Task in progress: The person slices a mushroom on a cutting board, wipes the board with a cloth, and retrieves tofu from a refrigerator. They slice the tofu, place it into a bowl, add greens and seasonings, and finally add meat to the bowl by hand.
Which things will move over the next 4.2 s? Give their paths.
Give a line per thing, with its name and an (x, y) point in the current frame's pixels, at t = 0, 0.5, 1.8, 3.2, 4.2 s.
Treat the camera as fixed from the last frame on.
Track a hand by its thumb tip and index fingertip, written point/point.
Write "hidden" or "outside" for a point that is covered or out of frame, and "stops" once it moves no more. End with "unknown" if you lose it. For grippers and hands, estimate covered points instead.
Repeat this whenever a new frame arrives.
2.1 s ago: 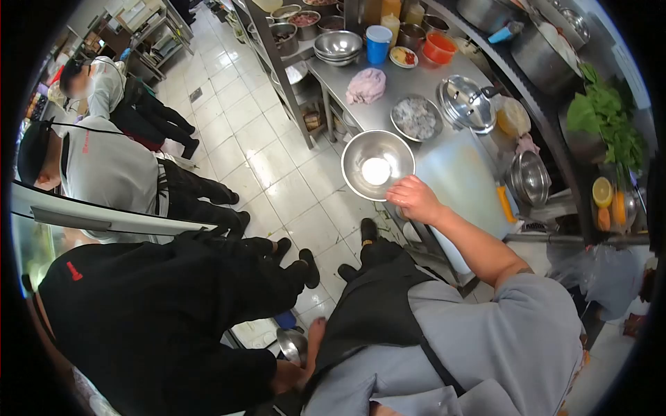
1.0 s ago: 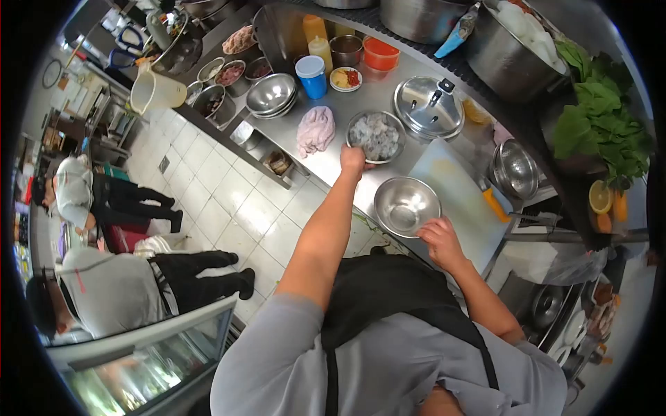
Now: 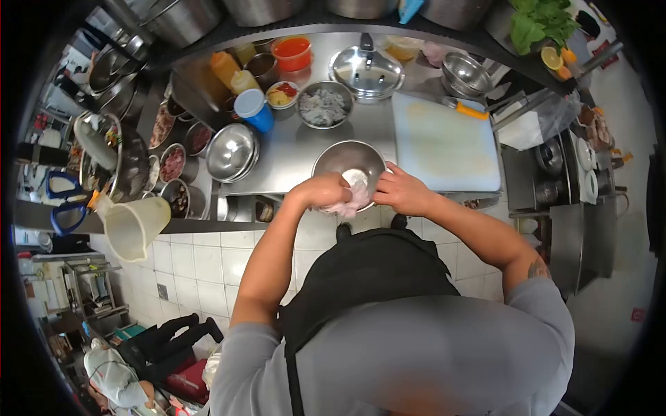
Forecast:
steel mixing bowl: (351, 172) (366, 140) stops
pink cloth: (349, 201) (284, 161) stops
left hand: (345, 200)/(340, 202) (228, 168)/(221, 163) (180, 185)/(181, 190) (184, 187)/(180, 188) (464, 150)/(464, 144)
right hand: (387, 197)/(382, 198) (379, 173)/(374, 167) (431, 215)/(434, 205) (431, 213)/(432, 205) (467, 124)/(464, 117)

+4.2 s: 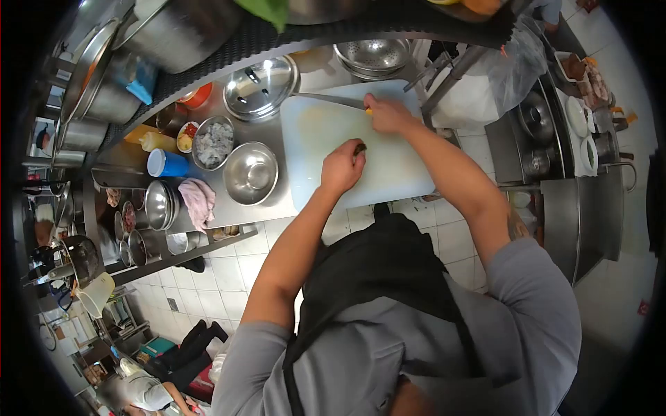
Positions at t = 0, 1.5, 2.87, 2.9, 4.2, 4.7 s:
knife with orange handle: (343, 101) (383, 147) (379, 150) (379, 150) (372, 150) (407, 161)
dark mushroom: (360, 149) (394, 157) (393, 160) (394, 159) (408, 159) (400, 164)
left hand: (360, 159)/(361, 149) (390, 164)/(388, 161) (386, 169)/(385, 165) (386, 169)/(385, 165) (398, 173)/(400, 160) (390, 171)/(396, 154)
right hand: (376, 117)/(372, 107) (415, 172)/(414, 169) (411, 179)/(410, 173) (410, 178)/(410, 172) (420, 176)/(424, 163) (425, 176)/(429, 163)

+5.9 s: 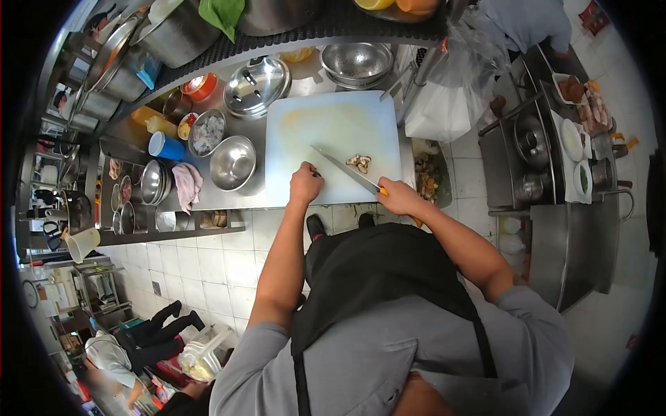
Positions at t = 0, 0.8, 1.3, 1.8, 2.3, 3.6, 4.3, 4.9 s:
knife with orange handle: (356, 176) (344, 156) (342, 159) (342, 162) (340, 162) (362, 167) (366, 170) (396, 163)
dark mushroom: (315, 173) (356, 173) (355, 173) (355, 175) (354, 176) (362, 167) (361, 160) hidden
left hand: (317, 175)/(314, 169) (351, 177)/(351, 173) (352, 178)/(349, 174) (351, 180)/(349, 177) (349, 182)/(348, 179) (352, 170)/(362, 157) (348, 179)/(359, 166) (358, 165)/(359, 145)
right hand: (380, 195)/(383, 187) (378, 186)/(378, 179) (374, 187)/(374, 181) (374, 188)/(373, 183) (373, 190)/(373, 185) (380, 178)/(383, 165) (385, 183)/(389, 168) (407, 181)/(410, 179)

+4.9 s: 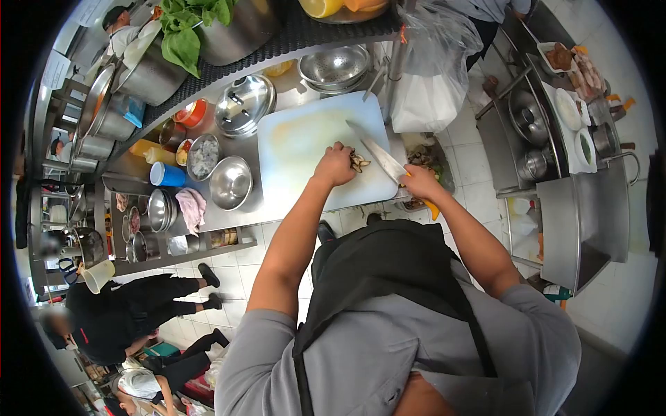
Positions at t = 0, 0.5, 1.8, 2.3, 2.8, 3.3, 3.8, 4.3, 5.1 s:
knife with orange handle: (387, 161) (367, 178) (313, 129) (373, 170) (333, 163) (332, 168) (339, 162) (323, 157) (350, 165)
dark mushroom: (359, 162) (345, 164) (240, 188) stops
left hand: (349, 169)/(347, 149) (346, 169)/(336, 155) (320, 180)/(320, 170) (322, 181)/(322, 178) (208, 190)/(208, 186) (218, 189)/(208, 178) (189, 233)/(187, 234) (199, 205)/(195, 208) (197, 214)/(191, 213)
right hand: (400, 178)/(404, 175) (380, 190)/(388, 190) (328, 151)/(340, 150) (378, 201)/(381, 207) (343, 190)/(350, 196) (342, 196)/(349, 201) (346, 190)/(353, 196) (332, 182)/(340, 189) (356, 196)/(363, 202)

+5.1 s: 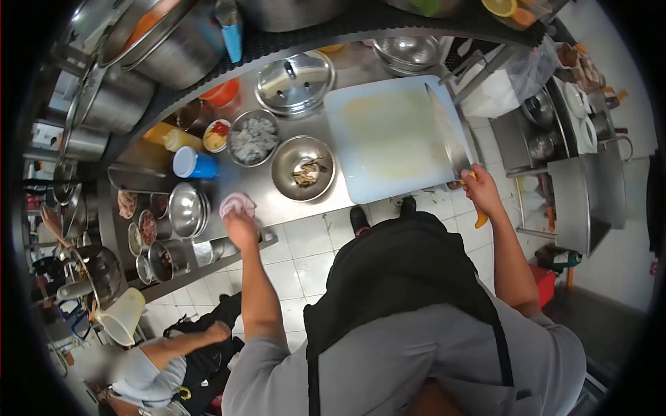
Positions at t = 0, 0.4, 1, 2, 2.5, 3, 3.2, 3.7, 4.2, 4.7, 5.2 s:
pink cloth: (237, 206) (371, 191) (474, 160) (433, 140) (447, 213) (395, 319) (397, 315) (406, 320) (413, 324) (412, 326) (375, 180)
knife with orange handle: (454, 144) (491, 164) (548, 203) (550, 199) (498, 156) (469, 131) (465, 154) (469, 155) (461, 129) (461, 156) (523, 174)
left hand: (244, 209)/(234, 209) (354, 184)/(348, 178) (475, 161)/(473, 148) (444, 139)/(428, 124) (453, 220)/(451, 206) (397, 321)/(389, 313) (400, 318)/(392, 310) (410, 324)/(400, 318) (419, 329)/(408, 323) (417, 331)/(406, 324) (401, 169)/(389, 166)
right hand: (463, 172)/(466, 178) (493, 187)/(496, 192) (542, 225)/(543, 227) (544, 221)/(543, 217) (502, 165)/(504, 164) (477, 138)/(481, 134) (481, 150)/(485, 143) (481, 148)/(483, 140) (464, 132)/(467, 127) (472, 149)/(475, 141) (526, 184)/(530, 189)

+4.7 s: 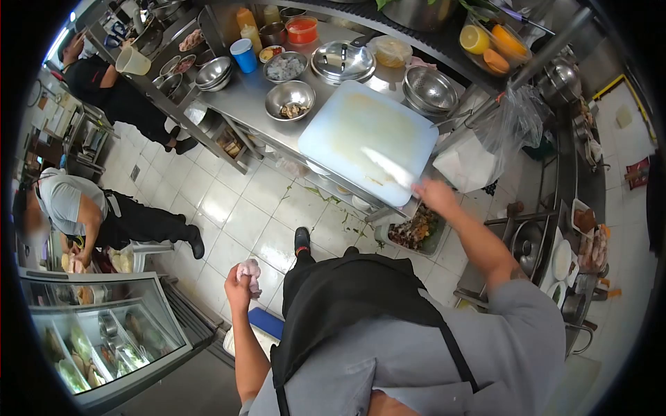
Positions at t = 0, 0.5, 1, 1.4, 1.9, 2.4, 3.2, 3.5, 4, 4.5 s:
steel mixing bowl: (290, 101) (290, 101) (290, 101) (290, 101) (290, 101) (290, 101) (290, 101) (290, 101) (290, 102) (257, 213)
pink cloth: (250, 276) (327, 153) (462, 243) (450, 217) (439, 245) (255, 156) (241, 93) stops
knife with orange handle: (395, 172) (447, 242) (464, 271) (482, 303) (475, 290) (419, 211) (375, 115) (352, 120) hidden hidden
left hand: (246, 274)/(246, 263) (346, 151)/(340, 142) (459, 250)/(461, 234) (452, 226)/(457, 223) (439, 244)/(441, 235) (250, 135)/(257, 131) (247, 153)/(245, 159) (232, 196)/(231, 200) (239, 275)/(240, 278) outside
right hand: (415, 185)/(426, 187) (446, 261)/(449, 273) (452, 286)/(453, 286) (466, 331)/(472, 319) (484, 326)/(484, 310) (431, 256)/(435, 236) (386, 154)/(392, 141) (304, 139)/(300, 130) (288, 129)/(275, 108) (263, 147)/(255, 142)

